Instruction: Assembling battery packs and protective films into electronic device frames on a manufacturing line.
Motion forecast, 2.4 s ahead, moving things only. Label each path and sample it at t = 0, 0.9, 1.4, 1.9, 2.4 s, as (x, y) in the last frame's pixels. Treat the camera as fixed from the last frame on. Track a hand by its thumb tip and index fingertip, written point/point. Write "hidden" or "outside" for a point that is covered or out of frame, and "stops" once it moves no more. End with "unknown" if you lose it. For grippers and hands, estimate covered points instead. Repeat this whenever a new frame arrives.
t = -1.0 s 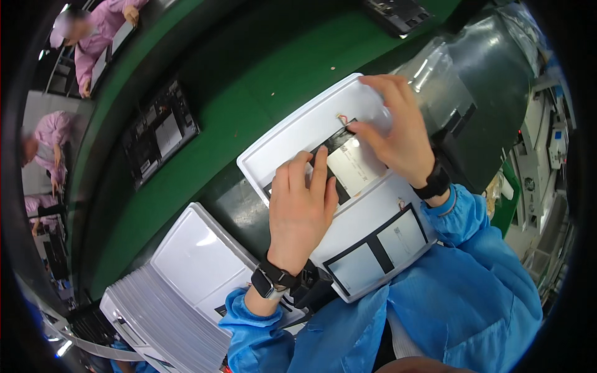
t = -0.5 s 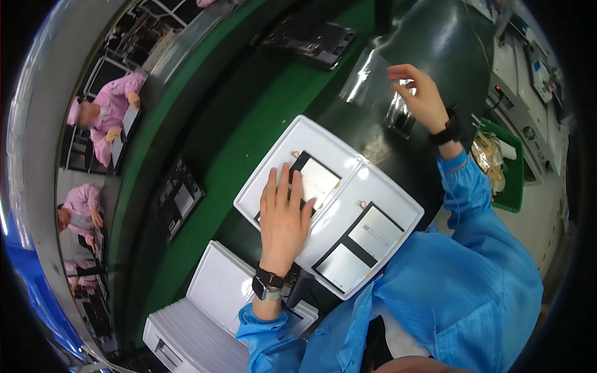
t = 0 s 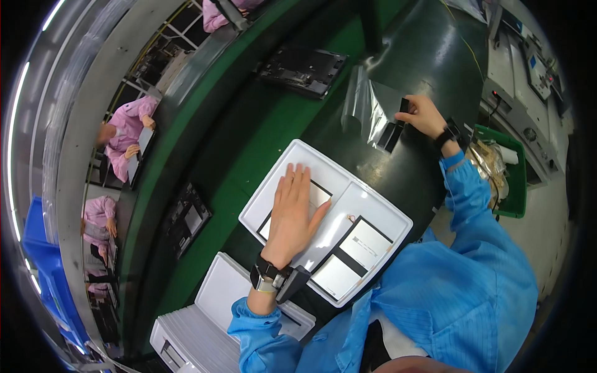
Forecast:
clear film sheet with black tape strips: (379, 112) (340, 155) (337, 166) (351, 128) (359, 145)
black adhesive tape strip: hidden hidden hidden (256, 198) (330, 244)
left hand: (326, 203)/(307, 169) (321, 191)/(308, 180) (318, 194)/(316, 187) (229, 202)/(244, 190) (331, 260)/(298, 205)
right hand: (399, 117)/(405, 112) (329, 181)/(322, 174) (332, 187)/(326, 185) (370, 127)/(361, 126) (367, 159)/(362, 131)

